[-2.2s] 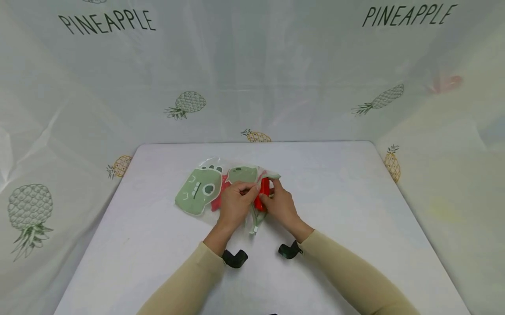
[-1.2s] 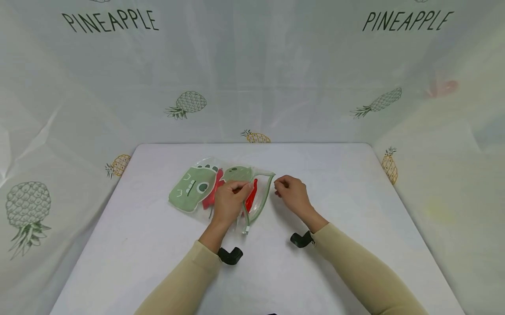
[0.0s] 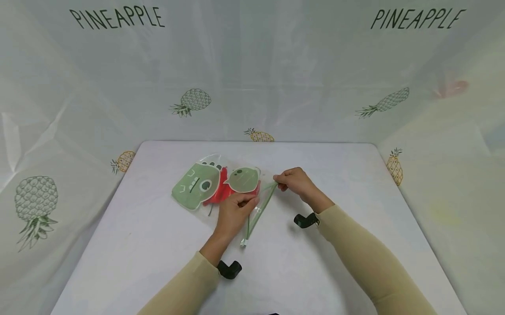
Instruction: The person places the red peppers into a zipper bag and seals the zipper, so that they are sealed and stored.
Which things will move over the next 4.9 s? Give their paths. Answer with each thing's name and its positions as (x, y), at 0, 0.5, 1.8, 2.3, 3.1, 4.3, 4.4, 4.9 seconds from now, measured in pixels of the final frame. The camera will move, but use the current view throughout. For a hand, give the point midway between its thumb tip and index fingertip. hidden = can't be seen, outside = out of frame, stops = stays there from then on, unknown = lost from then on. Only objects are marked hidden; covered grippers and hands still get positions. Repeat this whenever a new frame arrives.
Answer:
clear zipper bag with green cartoon print: (225, 191) (225, 192) (239, 180) (253, 176) stops
red pepper: (252, 197) (247, 203) (250, 192) (261, 195) stops
left hand: (258, 201) (237, 221) (233, 223) (222, 206) (219, 215) (223, 214) (224, 214) (227, 216)
right hand: (278, 183) (278, 182) (292, 185) (300, 209) (300, 206) (296, 198) (288, 203) (234, 216)

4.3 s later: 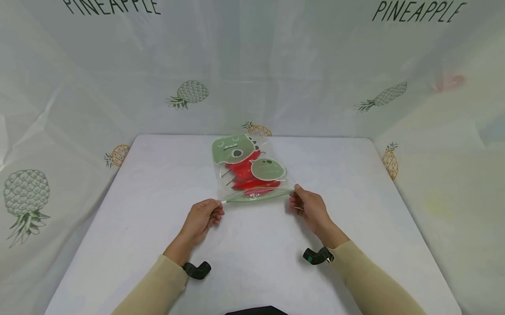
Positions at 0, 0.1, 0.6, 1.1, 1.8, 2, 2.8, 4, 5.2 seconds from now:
left hand: (221, 208) (222, 209) (225, 210) (226, 212) (222, 211) (224, 211) (222, 212) (216, 211) (211, 209)
right hand: (294, 193) (285, 197) (232, 210) (225, 210) (227, 208) (226, 209) (228, 209) (236, 205) (252, 204)

